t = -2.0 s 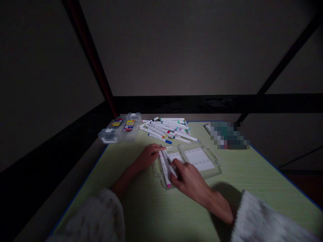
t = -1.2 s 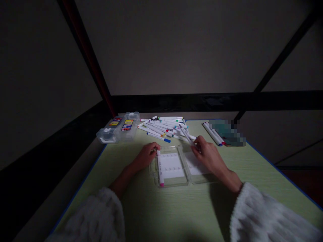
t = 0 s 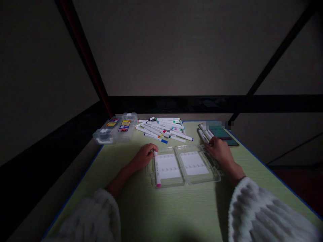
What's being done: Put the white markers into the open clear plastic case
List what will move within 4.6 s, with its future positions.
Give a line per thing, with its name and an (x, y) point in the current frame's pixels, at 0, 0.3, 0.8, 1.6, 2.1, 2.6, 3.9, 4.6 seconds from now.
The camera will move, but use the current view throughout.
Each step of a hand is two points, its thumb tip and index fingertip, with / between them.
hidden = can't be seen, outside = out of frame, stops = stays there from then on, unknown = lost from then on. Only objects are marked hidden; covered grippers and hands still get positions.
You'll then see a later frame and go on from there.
left hand: (152, 153)/(157, 153) (151, 153)/(158, 153) (151, 154)/(158, 153) (152, 152)/(159, 152) (152, 152)/(160, 152) (151, 151)/(159, 150) (148, 146)/(149, 139) (146, 138)/(145, 136)
right hand: (206, 144)/(209, 145) (206, 144)/(211, 146) (209, 143)/(214, 144) (208, 143)/(206, 139) (200, 150)/(193, 147) (191, 153)/(181, 148) (165, 141)/(164, 140) (168, 139)/(168, 140)

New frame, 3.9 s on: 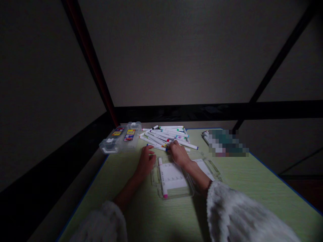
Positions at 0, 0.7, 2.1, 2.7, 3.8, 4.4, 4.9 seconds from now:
white marker with blue cap: (158, 147) (161, 148) (175, 166) (172, 173) (165, 173) (166, 173) (166, 176)
left hand: (154, 155)/(154, 148) (151, 148)/(151, 146) (164, 158)/(162, 157) (165, 157)/(165, 150) (159, 152)/(159, 151) (161, 152)/(159, 151) (162, 154)/(161, 152)
right hand: (170, 150)/(170, 149) (174, 149)/(174, 150) (172, 161)/(175, 156) (167, 170)/(168, 163) (172, 176)/(178, 180) (173, 198)/(181, 198) (172, 197)/(180, 197)

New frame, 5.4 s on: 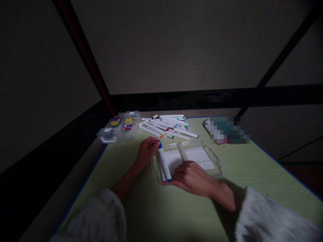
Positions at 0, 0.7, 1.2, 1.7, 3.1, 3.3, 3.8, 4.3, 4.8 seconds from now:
left hand: (160, 143)/(160, 143) (160, 147)/(163, 144) (160, 149)/(164, 145) (160, 150)/(164, 146) (157, 151)/(162, 147) (157, 151)/(163, 147) (157, 151)/(162, 147) (156, 150)/(163, 149) (157, 149)/(164, 150)
right hand: (169, 183)/(177, 183) (168, 182)/(178, 184) (168, 182)/(178, 184) (168, 182)/(178, 183) (171, 190)/(178, 183) (171, 190)/(178, 183) (173, 192)/(179, 182) (175, 185)/(168, 162) (175, 183)/(167, 165)

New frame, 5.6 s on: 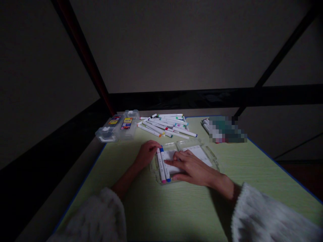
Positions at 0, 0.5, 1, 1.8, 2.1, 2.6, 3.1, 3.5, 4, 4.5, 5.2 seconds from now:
right hand: (172, 180)/(165, 163) (173, 178)/(166, 162) (173, 178)/(165, 164) (173, 179)/(164, 164) (173, 178)/(165, 164) (173, 177)/(165, 164) (173, 176)/(166, 164) (174, 176)/(166, 164) (175, 177)/(167, 162) (177, 168)/(170, 157) (176, 166)/(172, 159)

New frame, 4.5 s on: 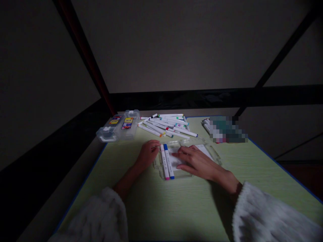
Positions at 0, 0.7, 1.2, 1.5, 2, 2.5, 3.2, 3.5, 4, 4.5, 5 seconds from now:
white marker with orange cap: (150, 130) (150, 130) (150, 130) (150, 130) (150, 133) (155, 136) (156, 134) (156, 135) (156, 135) (158, 135) (160, 136)
left hand: (157, 148)/(162, 147) (158, 148)/(162, 148) (156, 146)/(160, 142) (153, 138)/(155, 129) (147, 136)/(154, 131) (155, 138)/(159, 130) (155, 137)/(160, 130) (155, 138)/(160, 131) (156, 138)/(161, 132) (157, 138)/(161, 134) (160, 140)/(165, 131)

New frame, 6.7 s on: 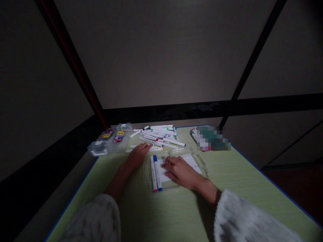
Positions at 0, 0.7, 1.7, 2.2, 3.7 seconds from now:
white marker with orange cap: (150, 147) (151, 148) (149, 148) (143, 146) hidden
white marker with pale yellow cap: (140, 150) (150, 151) (150, 152) (156, 150) (154, 153)
left hand: (148, 151)/(153, 146) (139, 154)/(142, 149) (138, 155)/(141, 154) (142, 155)/(146, 152) (137, 145)/(140, 142)
right hand: (166, 174)/(164, 170) (166, 174)/(163, 170) (164, 173)/(161, 170) (172, 157)/(171, 151) (167, 162)/(165, 160)

